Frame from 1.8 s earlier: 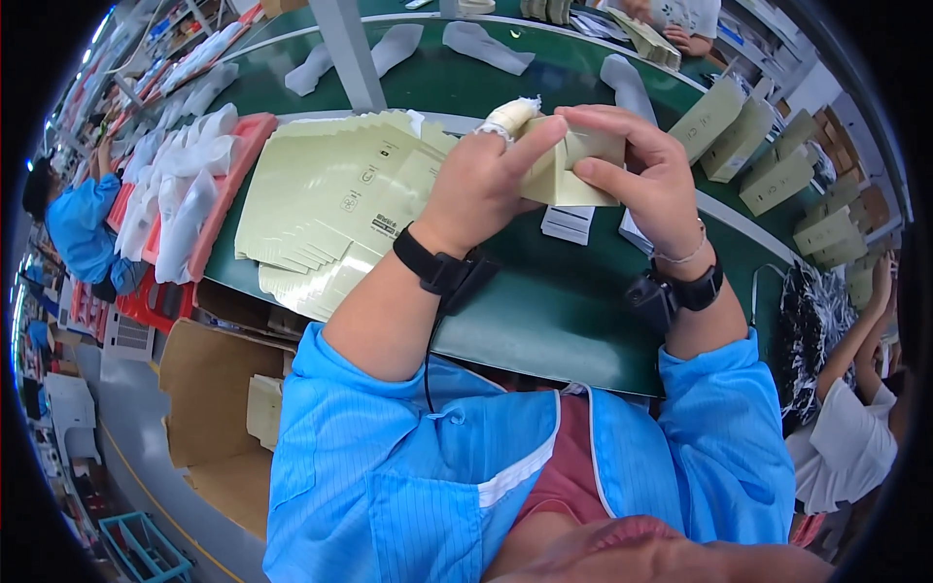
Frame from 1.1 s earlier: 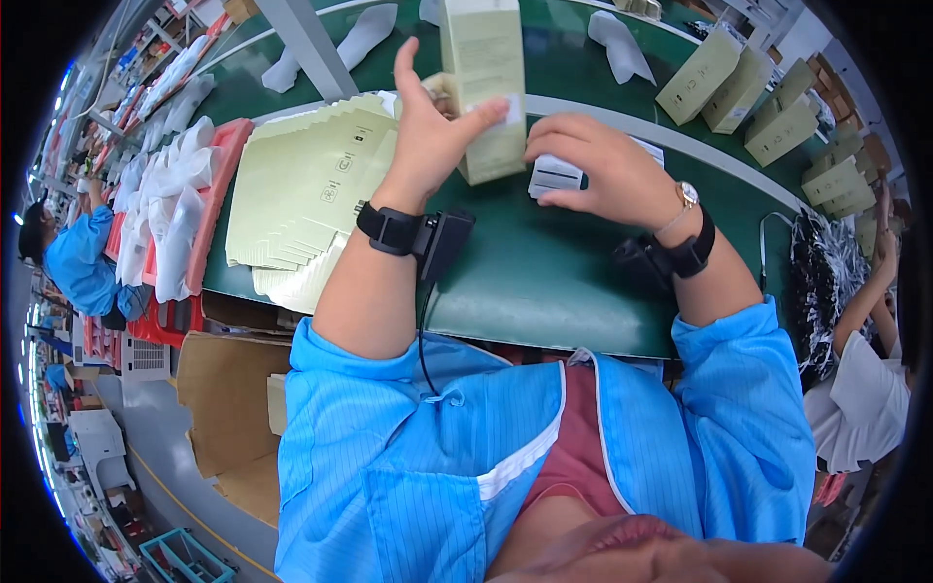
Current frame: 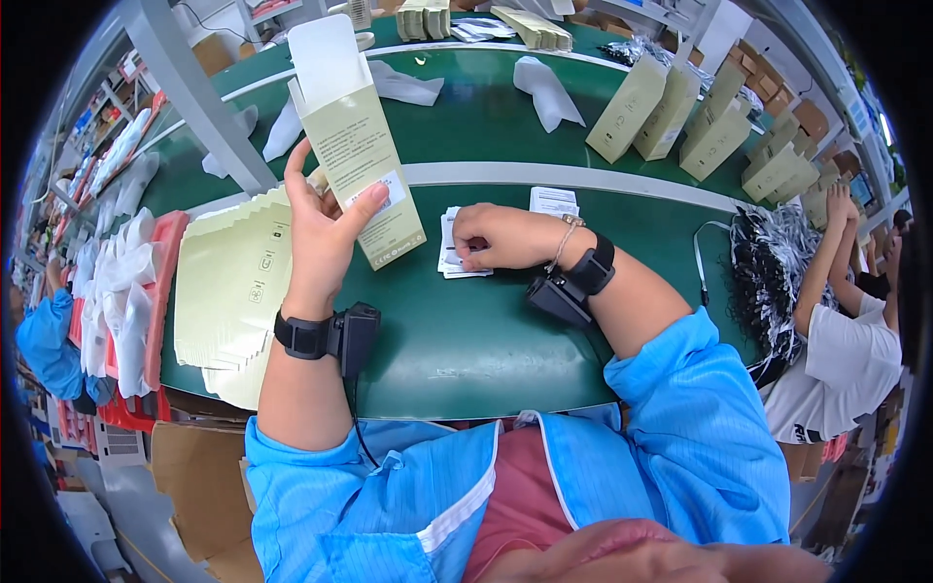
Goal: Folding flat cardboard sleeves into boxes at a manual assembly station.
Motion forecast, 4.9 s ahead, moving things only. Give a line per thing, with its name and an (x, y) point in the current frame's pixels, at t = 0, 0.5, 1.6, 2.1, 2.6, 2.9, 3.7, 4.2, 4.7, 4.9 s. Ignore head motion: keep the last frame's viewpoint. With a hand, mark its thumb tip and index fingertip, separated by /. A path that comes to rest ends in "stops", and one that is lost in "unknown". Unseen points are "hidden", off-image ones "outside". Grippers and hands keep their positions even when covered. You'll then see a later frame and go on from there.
pale green cardboard box: (359, 163) (348, 156) (469, 84) (581, 114) stops
pale green cardboard box: hidden hidden hidden (275, 257) (283, 240) (219, 237) (179, 387) (268, 267) (311, 267) (254, 179)
white printed leaflet: (464, 240) (454, 168) hidden hidden hidden hidden hidden hidden hidden hidden
left hand: (383, 186)/(314, 142) (383, 184)/(297, 137) (399, 209)/(346, 147) (351, 221)/(338, 172) (409, 219)/(377, 137) (408, 224)/(333, 134) (433, 234)/(369, 191) (426, 215)/(355, 130) (379, 171)/(414, 167) (332, 161)/(306, 146)
right hand: (468, 268)/(469, 256) (529, 148)/(530, 135) (539, 92)/(544, 73) (524, 99)/(541, 50) (452, 178)/(443, 119) (451, 160)/(463, 72) (447, 251)/(398, 200) (461, 219)/(438, 132) (437, 237)/(398, 204) (446, 225)/(435, 183)

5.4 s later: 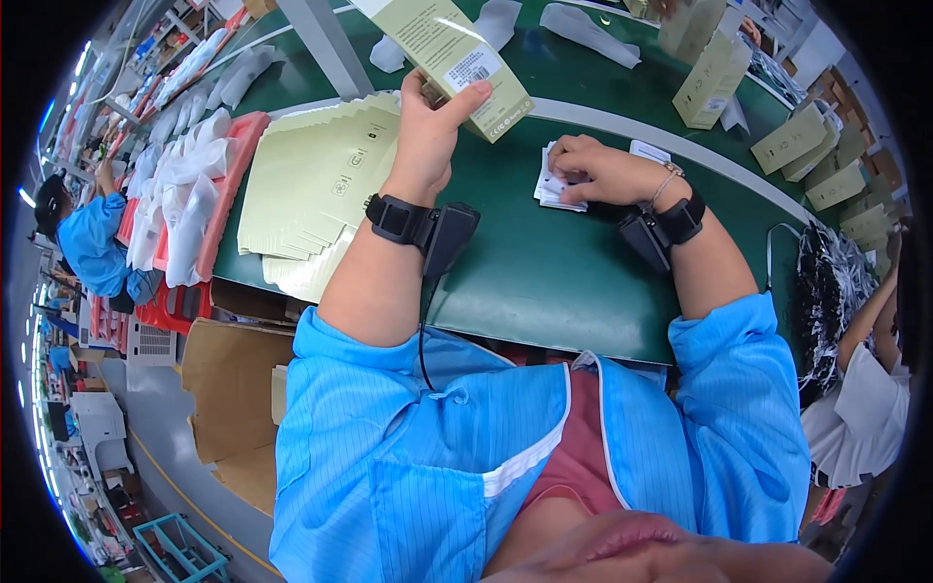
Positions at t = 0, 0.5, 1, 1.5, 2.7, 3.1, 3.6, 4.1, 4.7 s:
pale green cardboard box: (449, 55) (560, 77) (612, 32) (655, 36) stops
pale green cardboard box: hidden hidden (361, 168) (384, 146) (542, 116) (532, 115) (529, 124) (540, 121) (484, 71)
left hand: (486, 86)/(443, 64) (525, 156)/(501, 95) (463, 129)/(431, 79) (497, 123)/(499, 69) (519, 136)/(500, 91) (525, 171)/(539, 114) (525, 162)/(533, 120) (526, 164)/(521, 104) (467, 82)/(463, 57)
right hand: (566, 202)/(566, 183) (604, 124)/(593, 98) (643, 46)/(650, 24) (525, 133)/(529, 96) (549, 133)/(546, 60) (582, 98)/(543, 48) (604, 105)/(552, 86) (552, 123)/(541, 80) (549, 159)/(524, 105)

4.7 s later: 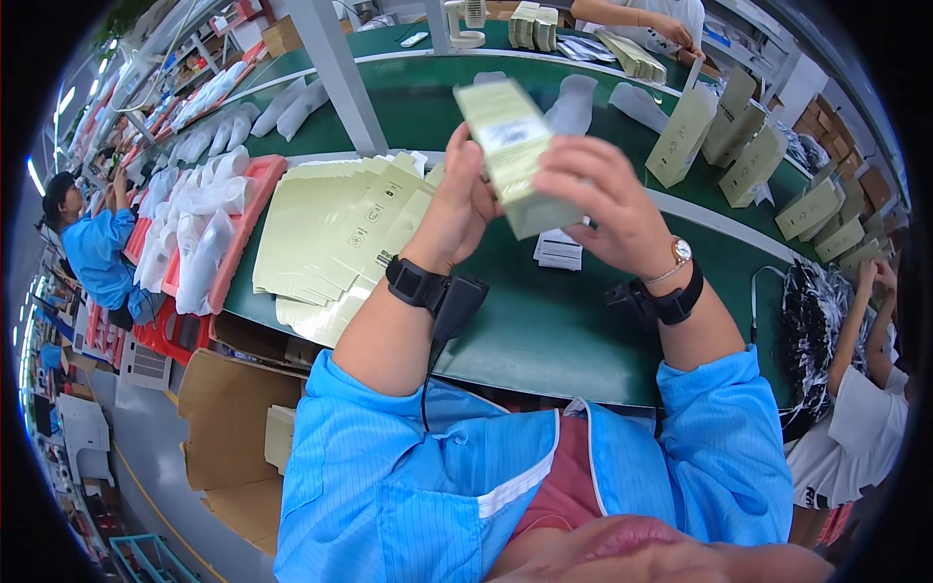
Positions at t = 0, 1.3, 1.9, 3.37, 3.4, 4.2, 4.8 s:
pale green cardboard box: (516, 153) (622, 87) (685, 132) stops
pale green cardboard box: hidden (381, 226) (449, 223) (545, 193) (542, 193) (495, 145) (488, 133)
left hand: (489, 151)/(481, 123) (469, 197)/(443, 132) (514, 210)/(506, 137) (539, 224)/(541, 179) (541, 223)/(538, 177) (493, 159)/(453, 125) (498, 157)/(442, 115)
right hand: (556, 223)/(539, 176) (660, 102)/(667, 84) (543, 190)/(542, 139) (585, 175)/(551, 119) (586, 178)/(552, 122) (550, 230)/(531, 189) (558, 252)/(558, 235)

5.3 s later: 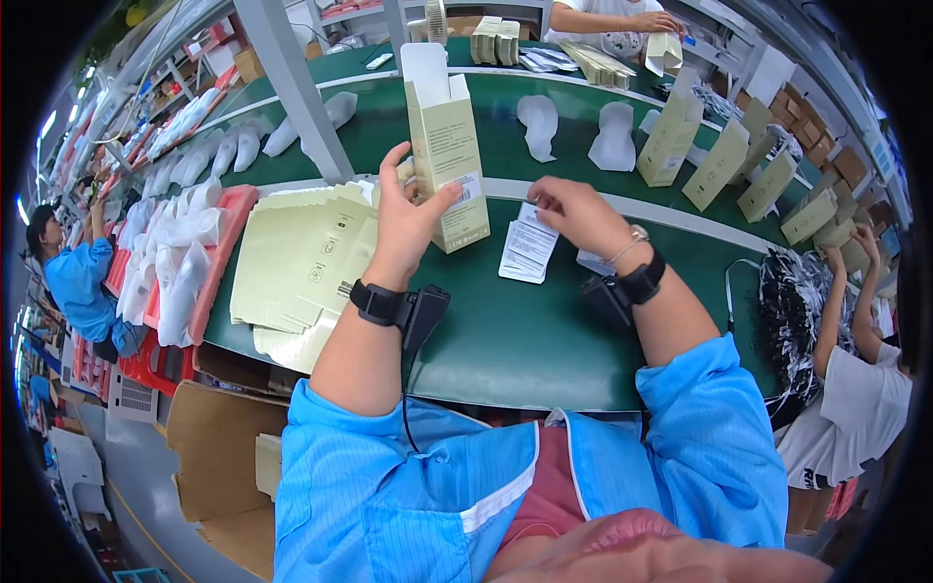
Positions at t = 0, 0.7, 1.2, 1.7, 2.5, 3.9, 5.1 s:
pale green cardboard box: (448, 160) (460, 170) (456, 172) (485, 164) (629, 130) (641, 142) (641, 142)
pale green cardboard box: hidden hidden hidden hidden (347, 242) (494, 175) (456, 176)
white printed leaflet: (531, 238) (521, 252) (521, 250) (595, 116) hidden hidden hidden
left hand: (460, 189)/(412, 146) (472, 191)/(424, 143) (470, 193)/(424, 147) (487, 208)/(444, 142) (431, 228)/(409, 181) (479, 213)/(455, 162) (443, 172)/(442, 143)
right hand: (537, 221)/(536, 199) (526, 273)/(515, 240) (530, 265)/(520, 245) (640, 131)/(637, 116) (647, 124)/(655, 112) (531, 198)/(522, 119) (519, 225)/(502, 179)

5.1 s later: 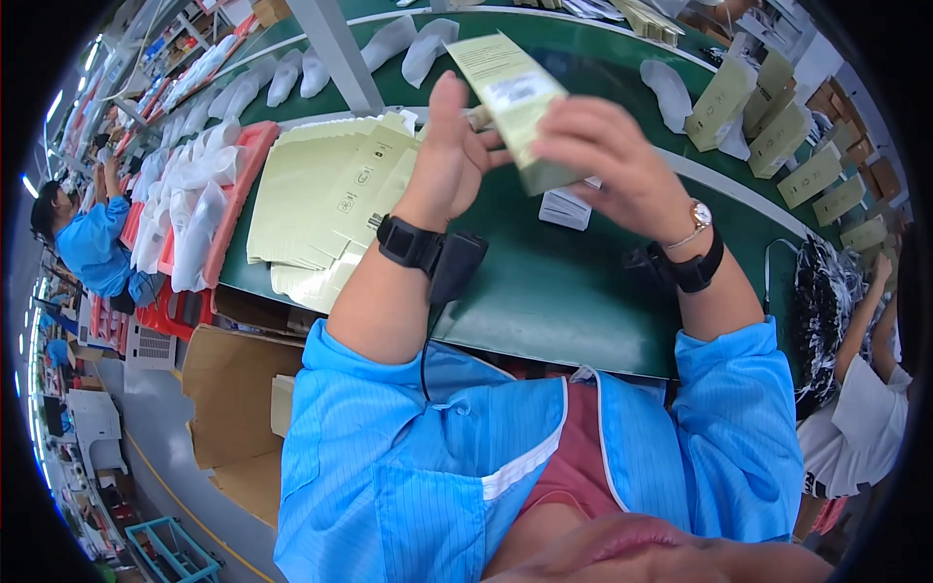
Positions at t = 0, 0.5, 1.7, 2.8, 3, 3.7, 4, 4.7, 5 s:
pale green cardboard box: (518, 105) (486, 104) (673, 63) stops
pale green cardboard box: hidden hidden (432, 188) (546, 81) (544, 116) (552, 139) (542, 117) (510, 98) (554, 115)
white printed leaflet: hidden hidden (568, 199) (568, 199) (568, 199) (568, 199) (568, 199) (568, 198) (668, 55)
left hand: (497, 102)/(490, 74) (508, 115)/(453, 73) (485, 153)/(479, 99) (538, 162)/(524, 75) (540, 167)/(551, 97) (542, 173)/(534, 102) (533, 152)/(488, 69) (508, 111)/(451, 74) (536, 151)/(491, 78)
right hand: (576, 170)/(564, 116) (583, 179)/(577, 168) (543, 145)/(544, 104) (623, 106)/(605, 40) (594, 124)/(593, 49) (574, 146)/(554, 95) (576, 146)/(571, 75) (566, 219)/(567, 203) (701, 86)/(700, 73)

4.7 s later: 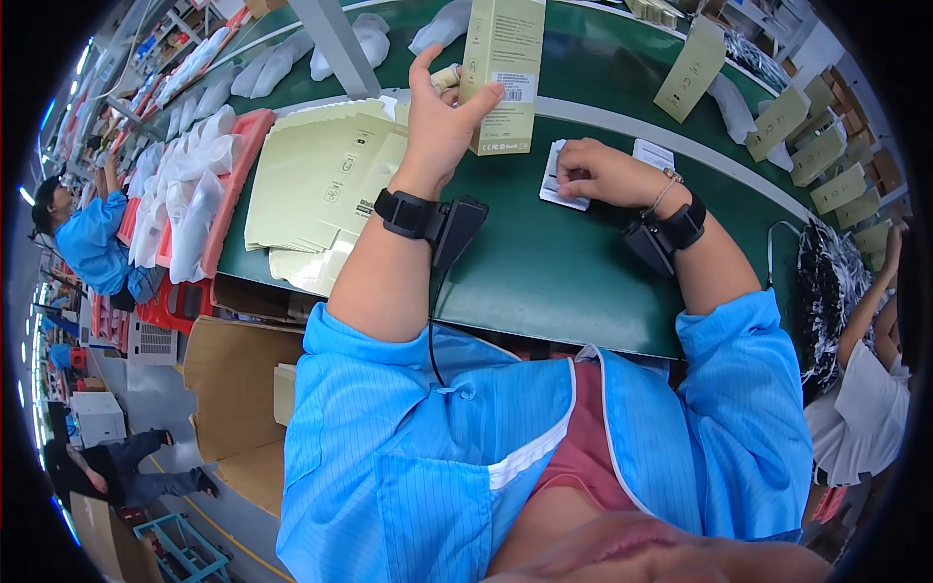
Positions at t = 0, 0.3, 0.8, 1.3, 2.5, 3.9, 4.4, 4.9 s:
pale green cardboard box: (503, 73) (548, 88) (584, 97) (632, 39) (658, 46) stops
pale green cardboard box: hidden hidden hidden (373, 170) (536, 81) (475, 69) (501, 69) (577, 55)
white printed leaflet: (566, 175) (664, 30) hidden hidden hidden hidden hidden hidden
white printed leaflet: hidden (568, 176) (568, 176) (568, 176) (568, 176) (561, 173) (669, 31) hidden
left hand: (503, 88)/(444, 53) (532, 126)/(485, 56) (559, 160)/(531, 64) (451, 144)/(425, 103) (522, 117)/(512, 64) (488, 77)/(421, 50) (511, 105)/(458, 52) (523, 138)/(496, 70)
right hand: (564, 196)/(565, 180) (698, 61)/(696, 49) (647, 107)/(631, 86) (653, 35)/(660, 21) (565, 94)/(560, 33) (566, 197)/(564, 167) (656, 58)/(657, 54) (612, 64)/(612, 38)

